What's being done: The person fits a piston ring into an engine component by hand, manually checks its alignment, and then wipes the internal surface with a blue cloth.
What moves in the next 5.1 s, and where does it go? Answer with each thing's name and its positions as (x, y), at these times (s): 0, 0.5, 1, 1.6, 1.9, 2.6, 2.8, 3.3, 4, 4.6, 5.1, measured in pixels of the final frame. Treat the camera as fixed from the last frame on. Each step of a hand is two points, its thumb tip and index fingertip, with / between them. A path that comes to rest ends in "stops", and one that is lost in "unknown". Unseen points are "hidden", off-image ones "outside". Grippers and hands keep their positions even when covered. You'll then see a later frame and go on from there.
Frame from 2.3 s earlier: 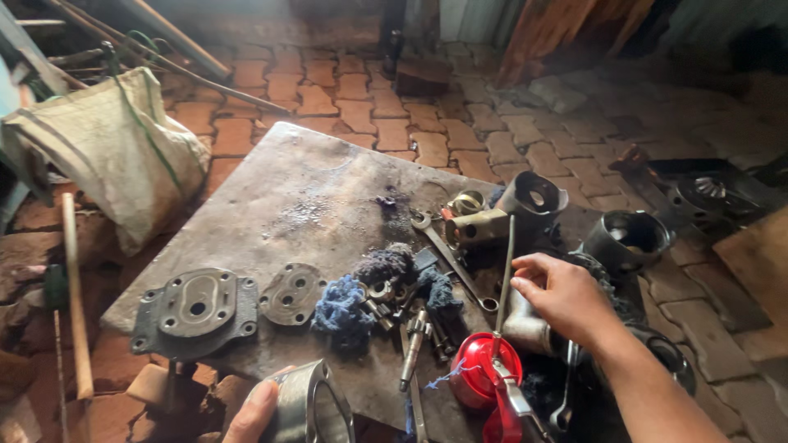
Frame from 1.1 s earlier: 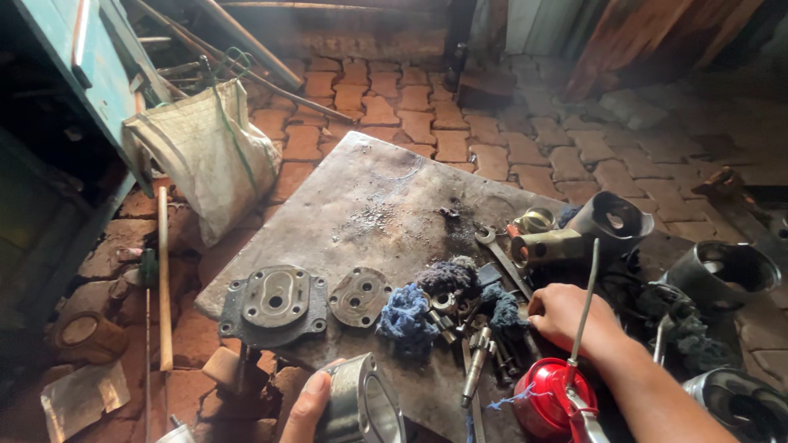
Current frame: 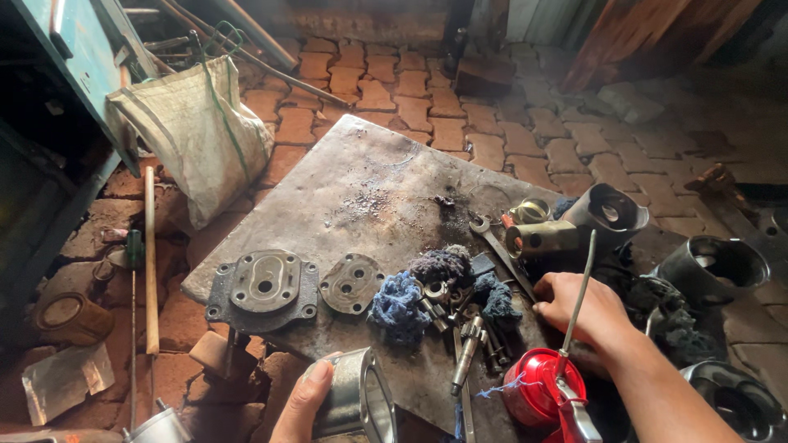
metal pump housing with oval bore: (355, 397) (357, 393) (360, 392) (360, 338) (369, 309) (387, 338) (392, 375) (389, 365) (394, 342) (418, 339) (405, 349)
small thin metal pin: hidden hidden hidden hidden hidden (421, 354) (417, 367) (415, 381) hidden hidden (454, 352)
left hand: (316, 360)/(340, 357) (319, 362)/(342, 355) (324, 362)/(352, 355) (331, 296)/(353, 297) (351, 266)/(368, 270) (352, 288)/(390, 299) (346, 316)/(393, 319) (338, 310)/(396, 312) (360, 311)/(374, 305) (445, 352)/(398, 297) (431, 387)/(397, 286)
right hand: (541, 309)/(540, 288) (540, 300)/(532, 289) (550, 319)/(547, 312) (585, 266)/(600, 270) (630, 270)/(636, 268) (424, 368)/(425, 348) (426, 376)/(431, 360) (429, 396)/(431, 375) (424, 369)/(424, 351) (462, 345)/(466, 332) (459, 356)/(451, 334)

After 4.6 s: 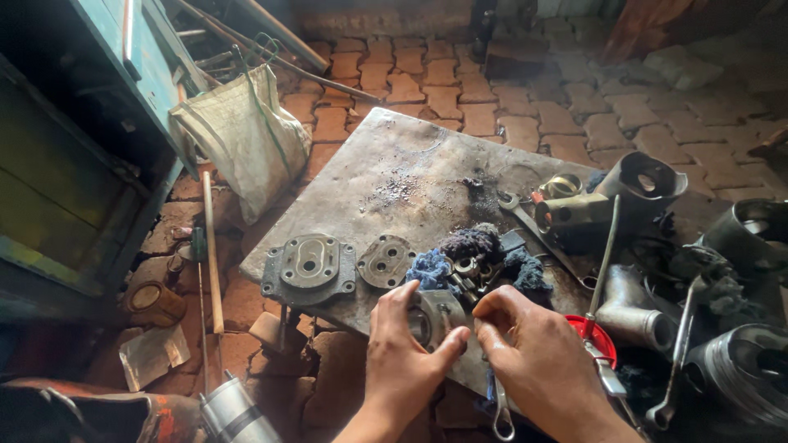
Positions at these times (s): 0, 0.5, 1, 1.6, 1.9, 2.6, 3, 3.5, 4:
metal pump housing with oval bore: (435, 321) (422, 331) (405, 339) (395, 338) (392, 340) (395, 339) (398, 331) stops
left hand: (462, 333)/(414, 282) (450, 368)/(412, 271) (403, 388)/(376, 285) (397, 378)/(375, 280) (396, 378)/(377, 272) (395, 375)/(377, 271) (390, 362)/(384, 315) (389, 360)/(380, 336) (388, 362)/(381, 341)
right hand: (475, 324)/(481, 313) (474, 336)/(467, 315) (438, 346)/(434, 332) (412, 351)/(407, 344) (411, 356)/(407, 348) (411, 350)/(409, 349) (420, 340)/(416, 333) (417, 341)/(410, 333) (412, 344)/(404, 338)

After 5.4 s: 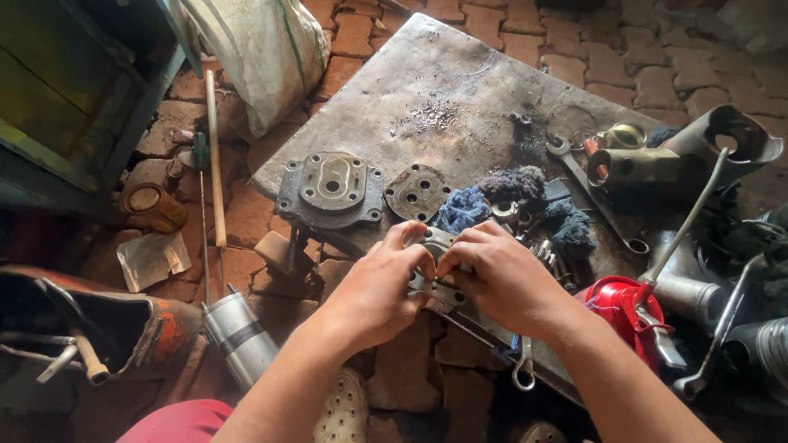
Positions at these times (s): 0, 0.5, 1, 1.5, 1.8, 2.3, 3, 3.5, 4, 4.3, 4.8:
left hand: (426, 300)/(425, 276) (425, 298)/(426, 273) (432, 298)/(430, 274) (432, 297)/(428, 272) (468, 320)/(433, 260) (441, 323)/(430, 254) (460, 321)/(427, 207) (455, 320)/(418, 212) (456, 319)/(424, 221) stops
right hand: (453, 284)/(445, 275) (450, 282)/(444, 275) (454, 283)/(446, 277) (456, 273)/(448, 270) (469, 263)/(472, 253) (476, 266)/(469, 260) (449, 285)/(446, 274) (446, 281)/(442, 276) stops

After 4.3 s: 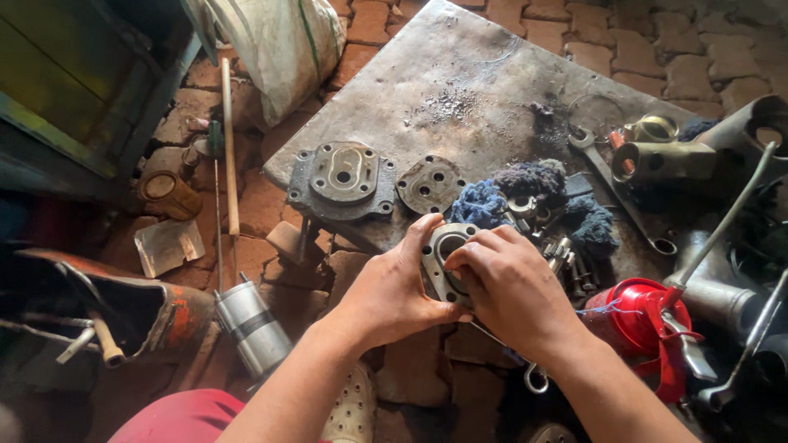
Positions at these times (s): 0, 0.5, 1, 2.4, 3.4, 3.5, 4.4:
left hand: (465, 314)/(436, 211) (465, 315)/(438, 211) (467, 312)/(439, 220) (466, 308)/(444, 226) (459, 312)/(451, 243) (459, 311)/(451, 246) (451, 314)/(454, 253)
right hand: (456, 270)/(454, 264) (458, 270)/(453, 265) (460, 269)/(452, 261) (455, 263)/(450, 257) (466, 266)/(463, 258) (468, 263)/(463, 257) (472, 250)/(471, 241)

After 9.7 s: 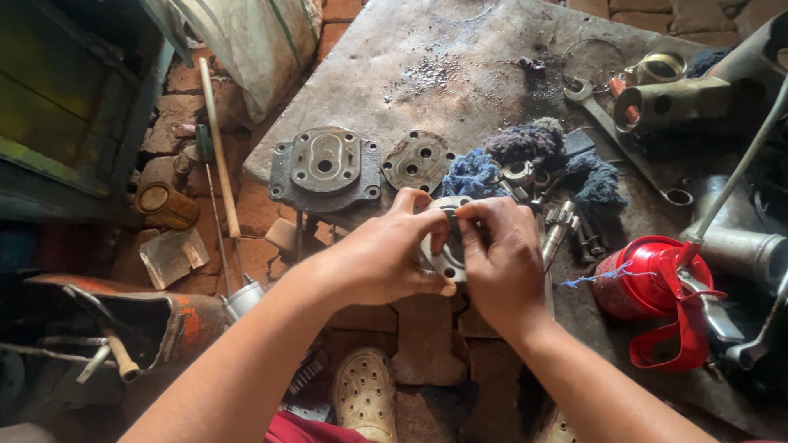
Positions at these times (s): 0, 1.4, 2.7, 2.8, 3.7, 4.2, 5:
left hand: (446, 297)/(436, 246) (446, 298)/(413, 219) (440, 284)/(421, 203) (440, 284)/(420, 201) (445, 284)/(442, 222) (440, 289)/(438, 226) (442, 283)/(433, 211)
right hand: (463, 223)/(466, 216) (449, 247)/(444, 242) (446, 239)/(441, 234) (448, 240)/(443, 235) (453, 238)/(447, 234) stops

